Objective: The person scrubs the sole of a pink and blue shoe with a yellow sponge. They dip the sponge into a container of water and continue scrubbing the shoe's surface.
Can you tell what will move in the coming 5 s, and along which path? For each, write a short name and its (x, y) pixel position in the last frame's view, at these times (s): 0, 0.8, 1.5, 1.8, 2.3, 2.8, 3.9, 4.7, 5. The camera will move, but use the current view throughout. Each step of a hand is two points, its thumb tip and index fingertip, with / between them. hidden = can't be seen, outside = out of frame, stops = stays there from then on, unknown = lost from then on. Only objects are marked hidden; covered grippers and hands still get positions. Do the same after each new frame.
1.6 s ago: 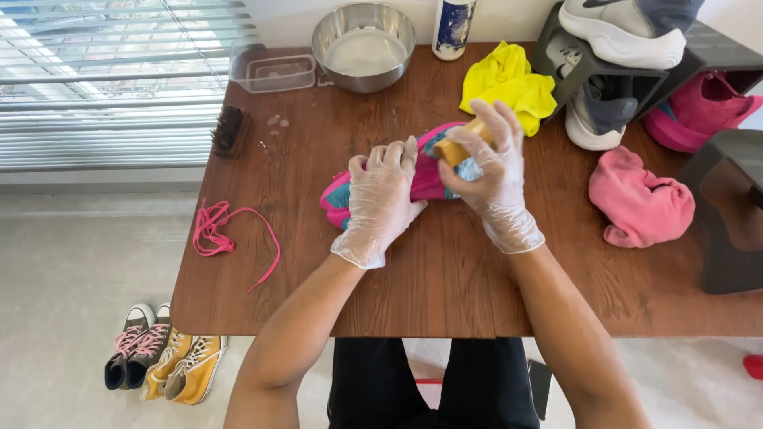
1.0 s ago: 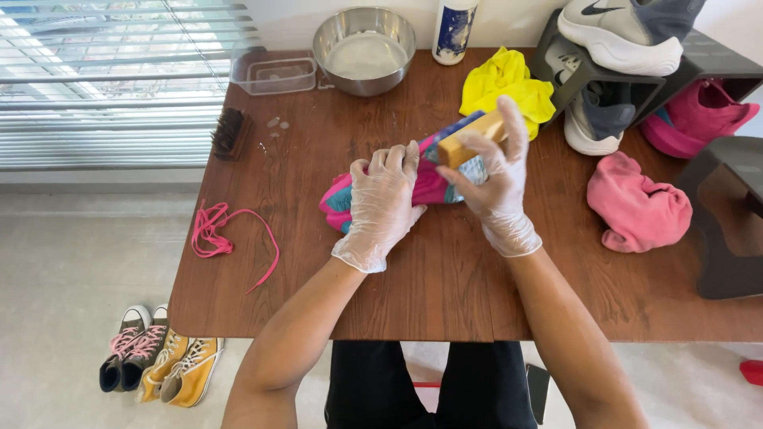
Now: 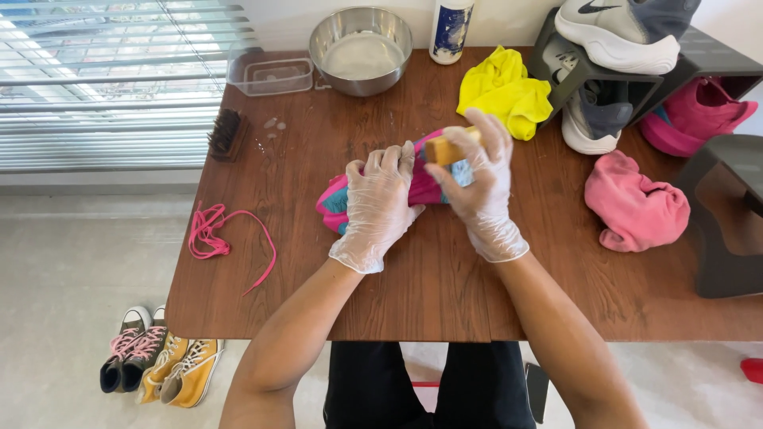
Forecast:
pink and blue shoe: (414, 175) (397, 174) (371, 160) (376, 166) (374, 167) (374, 164) (370, 165) (398, 176) (402, 176)
yellow wooden scrub brush with blue bristles: (453, 145) (498, 141) (481, 143) (492, 135) (435, 164) (437, 163) (473, 152) (490, 142) (474, 141)
left hand: (418, 211)/(407, 150) (408, 206)/(394, 140) (370, 195)/(363, 128) (374, 200)/(372, 131) (374, 201)/(371, 132) (375, 199)/(370, 132) (371, 200)/(367, 131) (392, 207)/(394, 144) (396, 208)/(398, 144)
right hand: (422, 167)/(445, 132) (484, 140)/(500, 125) (458, 148)/(480, 132) (476, 134)/(499, 124) (411, 186)/(423, 151) (420, 181)/(433, 147) (455, 161)/(469, 139) (471, 145)/(493, 127) (454, 146)/(476, 123)

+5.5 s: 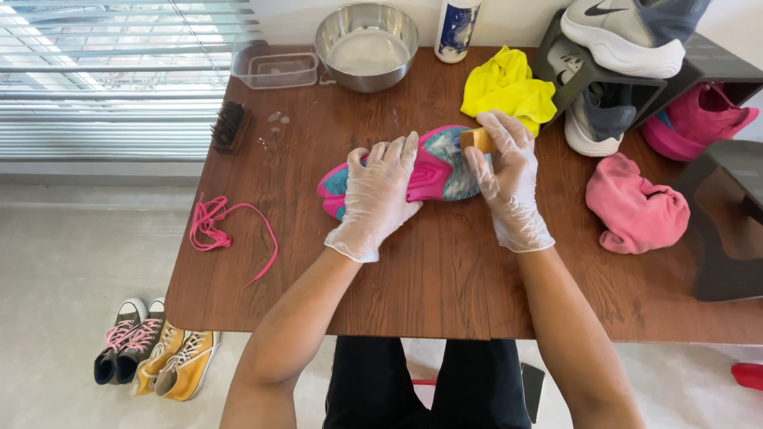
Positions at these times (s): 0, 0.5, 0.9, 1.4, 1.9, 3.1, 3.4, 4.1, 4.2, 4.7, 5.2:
pink and blue shoe: (412, 173) (400, 172) (401, 172) (415, 167) (430, 169) (437, 176) (437, 185) (419, 185) (415, 192) (434, 174) (436, 169)
yellow wooden scrub brush with blue bristles: (479, 141) (480, 135) (480, 134) (500, 130) (503, 126) (460, 67) (411, 41) (361, 3) (341, 15) (299, 36) (291, 56)
left hand: (415, 206)/(412, 137) (359, 159)/(365, 146) (359, 236)/(359, 138) (382, 227)/(377, 142) (396, 221)/(394, 151) (404, 235)/(403, 156) (409, 234)/(405, 160) (412, 223)/(405, 156) (412, 223)/(402, 161) (412, 226)/(393, 173) (409, 222)/(389, 189)
right hand: (464, 151)/(482, 118) (478, 154)/(484, 114) (465, 155)/(487, 110) (488, 134)/(508, 110) (487, 136)/(509, 104) (465, 71)/(465, 52) (417, 49)/(420, 21) (362, 10)/outside (368, 26)/(361, 7) (305, 46)/(311, 22) (291, 61)/(295, 51)

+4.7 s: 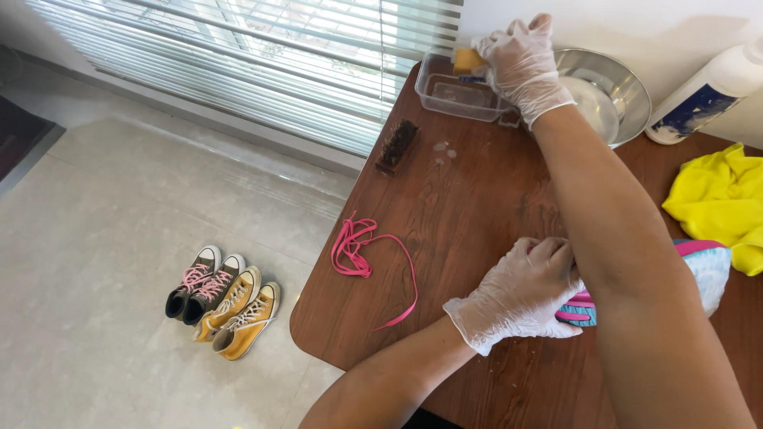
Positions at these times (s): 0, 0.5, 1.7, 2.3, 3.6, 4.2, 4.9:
pink and blue shoe: (632, 282) (630, 274) (645, 272) (622, 274) (735, 283) (720, 272) (704, 278)
yellow wooden scrub brush with blue bristles: (471, 62) (454, 81) (453, 79) (481, 36) (747, 282) (713, 296) (758, 286)
left hand: (574, 325)/(576, 264) (568, 317)/(558, 275) (576, 314)/(555, 279) (578, 318)/(600, 274) (667, 350)/(678, 252) (641, 334)/(649, 262) (619, 326)/(662, 258)
right hand: (474, 75)/(489, 50) (455, 87)/(459, 76) (477, 78)/(470, 77) (488, 52)/(494, 2) (687, 293)/(752, 266) (658, 303)/(725, 269) (701, 289)/outside

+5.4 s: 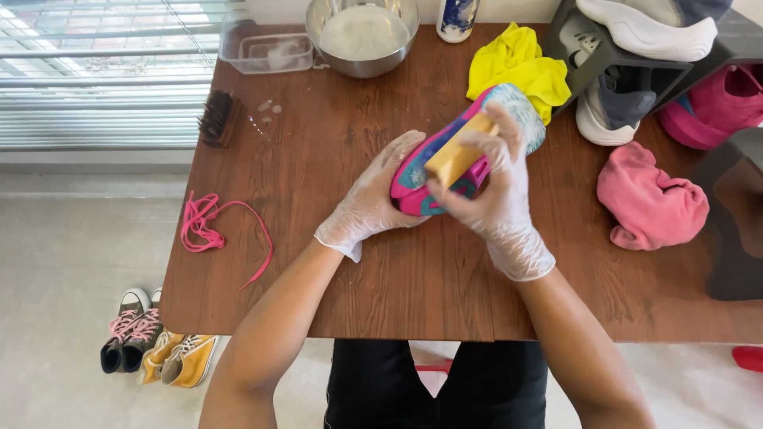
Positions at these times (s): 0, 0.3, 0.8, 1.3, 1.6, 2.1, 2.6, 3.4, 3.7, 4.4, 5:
yellow wooden scrub brush with blue bristles: (460, 149) (479, 137) (457, 147) (443, 169) (464, 146) (450, 163) (428, 177) (441, 165) (483, 138) (442, 163) (421, 186)
left hand: (427, 223)/(422, 142) (436, 237)/(428, 146) (437, 234)/(434, 148) (433, 236)/(433, 153) (433, 231)/(429, 146) (429, 236)/(429, 147) (434, 233)/(429, 150) (431, 236)/(429, 144) (430, 240)/(429, 146) (430, 242)/(427, 145) (429, 236)/(424, 144)
right hand: (428, 180)/(462, 134) (450, 164)/(512, 101) (424, 184)/(470, 148) (417, 206)/(453, 131) (434, 177)/(475, 117) (419, 196)/(448, 131) (404, 218)/(416, 158) (413, 194)/(440, 138) (452, 158)/(490, 109) (416, 190)/(441, 134) (400, 222)/(407, 170)

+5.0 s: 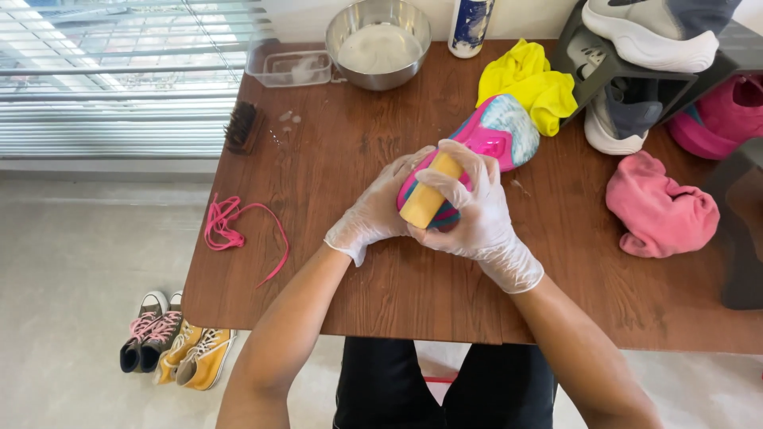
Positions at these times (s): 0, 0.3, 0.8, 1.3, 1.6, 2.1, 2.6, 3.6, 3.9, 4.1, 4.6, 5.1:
yellow wooden scrub brush with blue bristles: (430, 189) (485, 153) (482, 147) (484, 141) (418, 192) (416, 202) (433, 189) (476, 159) (483, 148) (450, 171) (427, 186) (417, 195)
right hand: (410, 225)/(418, 174) (454, 175)/(490, 129) (452, 171)/(487, 124) (456, 159)/(492, 114) (396, 229)/(406, 171) (396, 237)/(403, 183) (410, 228)/(426, 174) (448, 189)/(477, 142) (447, 179)/(519, 123) (421, 210)/(464, 157) (401, 226)/(439, 158) (392, 236)/(415, 186)

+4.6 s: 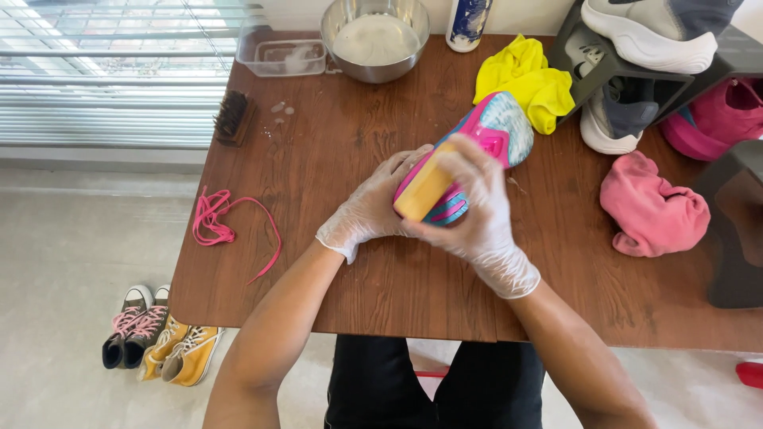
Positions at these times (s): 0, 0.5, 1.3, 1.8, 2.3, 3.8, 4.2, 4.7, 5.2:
yellow wooden scrub brush with blue bristles: (427, 182) (415, 191) (416, 193) (417, 192) (424, 185) (490, 141) (495, 135) (452, 157) (469, 156)
left hand: (429, 242)/(430, 149) (430, 240)/(426, 152) (433, 222)/(427, 155) (435, 239)/(433, 148) (432, 237)/(430, 151) (431, 243)/(433, 149) stops
right hand: (399, 222)/(440, 153) (389, 232)/(414, 182) (390, 233)/(417, 188) (388, 228)/(414, 195) (396, 225)/(428, 189) (459, 165)/(501, 159) (463, 160)/(504, 155) (427, 190)/(463, 171) (439, 184)/(481, 161)

